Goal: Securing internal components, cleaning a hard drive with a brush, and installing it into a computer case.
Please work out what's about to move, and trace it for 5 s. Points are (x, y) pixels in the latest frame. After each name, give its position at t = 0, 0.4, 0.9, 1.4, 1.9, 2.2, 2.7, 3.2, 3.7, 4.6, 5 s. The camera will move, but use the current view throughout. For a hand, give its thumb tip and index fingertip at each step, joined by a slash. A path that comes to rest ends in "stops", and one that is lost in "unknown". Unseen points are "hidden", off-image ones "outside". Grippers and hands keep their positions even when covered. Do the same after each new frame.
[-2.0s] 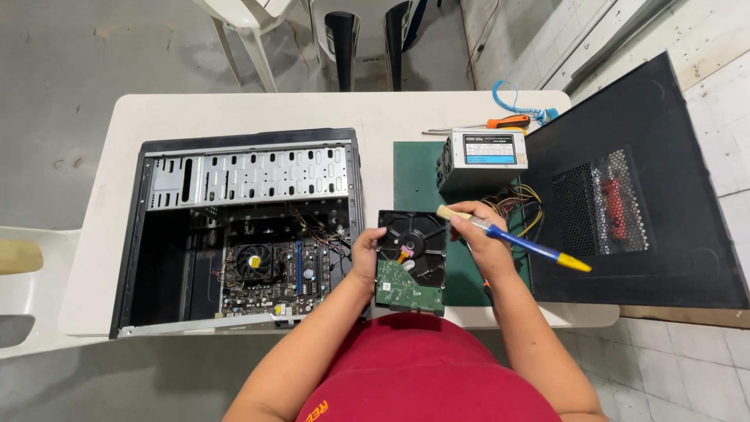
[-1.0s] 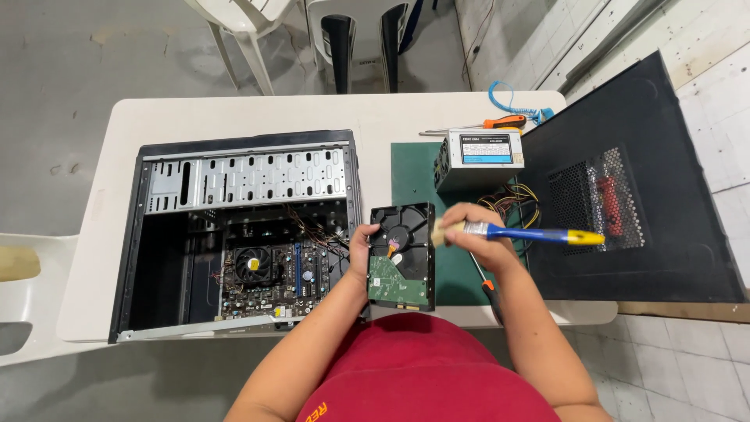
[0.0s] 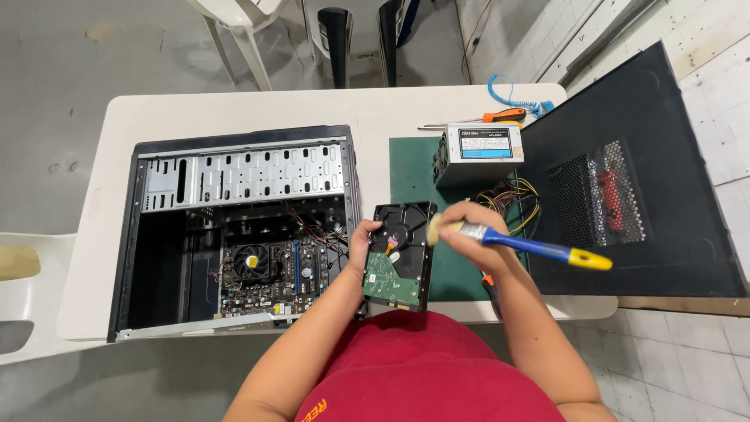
black hard drive with green circuit board: (400, 256) (403, 272) (392, 253) (396, 247) (396, 244) (399, 252) (398, 247) (400, 248) (399, 249) (405, 252) (398, 250)
blue and yellow paintbrush: (519, 244) (519, 266) (501, 254) (514, 265) (511, 274) (516, 248) (525, 269) (514, 252) (501, 234) (472, 267) (469, 267)
left hand: (383, 227)/(395, 225) (389, 233)/(398, 232) (382, 217)/(387, 228) (381, 220)/(389, 224) (377, 223)/(391, 221) (380, 227)/(392, 223) (376, 223)/(390, 221) (376, 228)/(391, 222) (375, 227)/(389, 221) (378, 221)/(406, 221) (371, 212)/(409, 211)
right hand: (444, 233)/(443, 225) (448, 232)/(452, 223) (435, 223)/(437, 216) (428, 265)/(428, 260) (432, 260)/(434, 248) (439, 247)/(437, 240) (445, 291)/(440, 283) (438, 245)/(437, 237) (437, 215)/(436, 207) (426, 251)/(431, 241) (422, 250)/(425, 240)

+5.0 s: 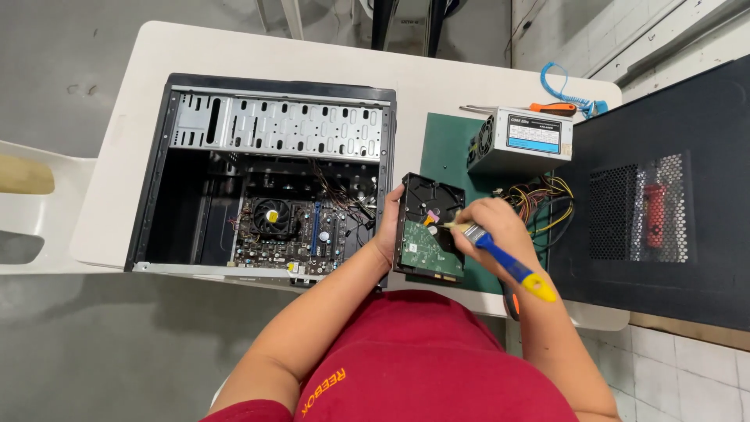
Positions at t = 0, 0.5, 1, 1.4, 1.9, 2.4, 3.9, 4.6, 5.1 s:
blue and yellow paintbrush: (500, 257) (512, 243) (519, 235) (518, 231) (511, 250) (512, 252) (523, 234) (521, 246) (523, 247)
left hand: (408, 185)/(448, 190) (407, 183)/(443, 186) (407, 177)/(444, 187) (409, 177)/(445, 189) (409, 176)/(446, 188) (414, 185)/(448, 205) (419, 185)/(453, 209) stops
right hand: (454, 233)/(459, 223) (455, 228)/(460, 223) (468, 211)/(477, 200) (459, 220)/(461, 213) (455, 232)/(457, 226) (446, 249)/(446, 240) (469, 233)/(466, 227) (464, 235)/(468, 222) (462, 241)/(463, 232)

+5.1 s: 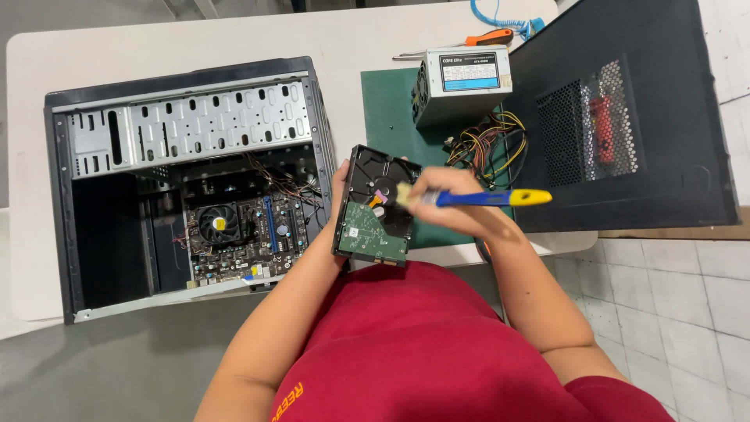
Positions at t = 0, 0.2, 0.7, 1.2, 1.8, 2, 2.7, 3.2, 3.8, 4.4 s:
black hard drive with green circuit board: (376, 205) (376, 202) (379, 206) (374, 211) (385, 218) (383, 212) (379, 209) (376, 204) stops
blue and yellow paintbrush: (472, 199) (471, 201) (481, 178) (428, 190) (436, 167) (430, 165) (440, 169) (443, 172) (451, 163) (429, 190)
left hand: (359, 158)/(401, 176) (358, 156)/(402, 175) (359, 158)/(404, 178) (361, 156)/(406, 178) (366, 171)/(395, 188) (367, 154)/(407, 171) (354, 157)/(399, 163) (345, 159)/(390, 159) (344, 159)/(386, 152) (342, 163)/(384, 161)
right hand: (411, 207)/(410, 198) (413, 222)/(412, 214) (427, 182)/(431, 167) (380, 179)/(385, 160) (376, 188)/(380, 184) (388, 164)/(395, 164) (397, 167)/(397, 157) (398, 180)/(397, 176) (410, 159)/(408, 158) (388, 216)/(389, 215)

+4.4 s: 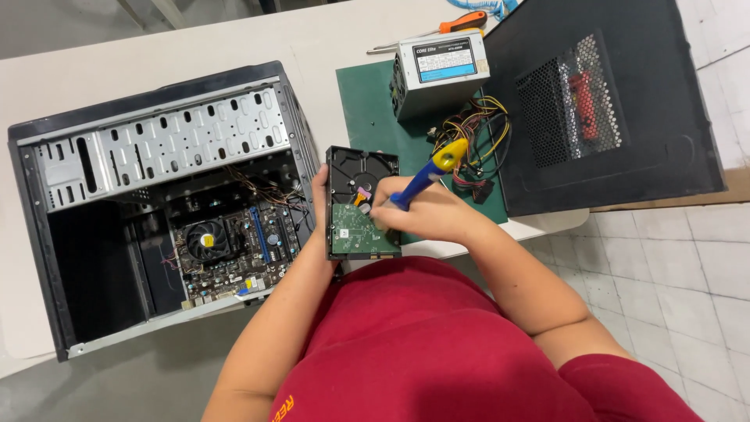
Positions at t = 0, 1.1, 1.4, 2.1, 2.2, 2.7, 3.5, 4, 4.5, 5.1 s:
black hard drive with green circuit board: (362, 204) (366, 209) (367, 193) (359, 160) (356, 162) (357, 164) (355, 164) (354, 165) (356, 167) (362, 175)
blue and yellow paintbrush: (416, 185) (402, 191) (457, 184) (412, 234) (422, 238) (409, 239) (449, 197) (440, 196) (467, 176) (442, 187)
left hand: (326, 165)/(369, 158) (327, 159)/(371, 158) (326, 152)/(385, 158) (326, 136)/(370, 151) (323, 139)/(366, 148) (324, 140)/(367, 153) (318, 141)/(365, 152) (320, 142)/(367, 153) (318, 143)/(368, 157) (332, 152)/(387, 159)
right hand: (377, 217)/(377, 215) (356, 169)/(354, 161) (390, 183)/(391, 166) (388, 220)/(385, 208) (387, 217)/(380, 202) (385, 223)/(376, 207) (415, 197)/(416, 188) (405, 197)/(405, 185) (421, 182)/(421, 174) (421, 184)/(420, 172)

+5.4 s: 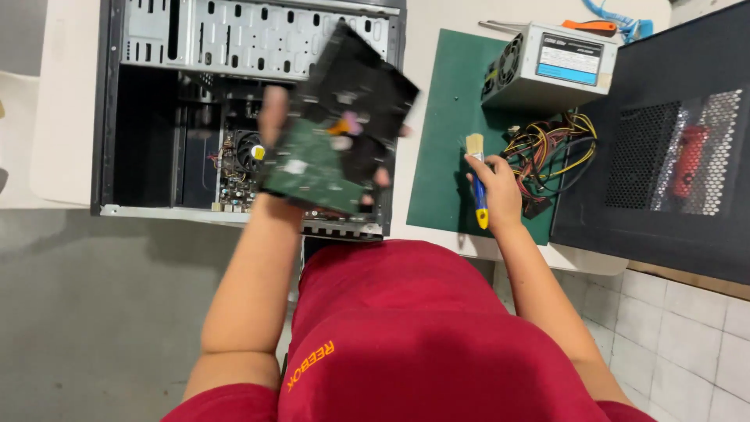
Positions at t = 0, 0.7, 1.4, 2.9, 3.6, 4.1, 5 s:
black hard drive with green circuit board: (340, 123) (129, 125) (230, 51) (296, 109) (328, 146) (339, 153) (313, 133)
blue and yellow paintbrush: (478, 181) (463, 177) (447, 174) stops
bundle of thin internal case wires: (337, 124) (337, 124) (337, 124) (337, 124) (333, 103) (328, 120) (306, 108)
left hand: (284, 73)/(391, 108) (55, 86)/(161, 93) (184, 22)/(254, 57) (272, 62)/(304, 113) (334, 125)/(342, 114) (317, 129)/(324, 133) (298, 133)/(317, 128)
right hand: (473, 178)/(469, 160) (386, 121)/(370, 98) (322, 135)/(330, 132) (317, 129)/(337, 123) (332, 142)/(319, 152) (345, 142)/(332, 154) (283, 137)/(332, 128)

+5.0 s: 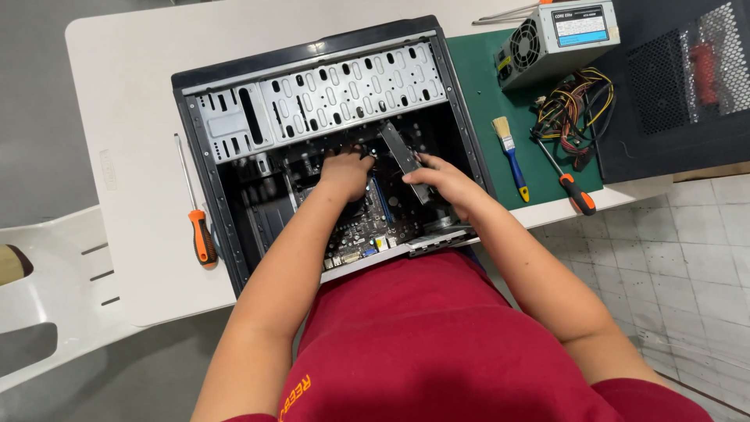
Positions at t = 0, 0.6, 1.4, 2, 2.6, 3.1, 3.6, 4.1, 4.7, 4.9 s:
black hard drive with green circuit board: (405, 164) (392, 156) (387, 148) (390, 148) (385, 149) (383, 150) (383, 148) (384, 149) (388, 141) (388, 145)
bundle of thin internal case wires: (355, 150) (351, 150) (345, 149) (346, 142) (342, 139) (343, 138) (344, 138) hidden hidden hidden
left hand: (359, 174)/(371, 164) (355, 175)/(371, 160) (355, 175)/(369, 156) (362, 158)/(361, 154) (362, 155)/(357, 153) (365, 150)/(356, 147) (368, 150)/(359, 149) (370, 124)/(361, 146) (391, 147)/(381, 146) (393, 144)/(367, 143)
right hand: (393, 176)/(410, 155) (392, 146)/(391, 153) (380, 148)/(382, 147) (388, 152)/(381, 138) (386, 149)/(382, 144) (384, 147)/(385, 144) (383, 143)/(383, 143) (379, 142)/(381, 145) (384, 170)/(378, 151) (390, 168)/(381, 150)

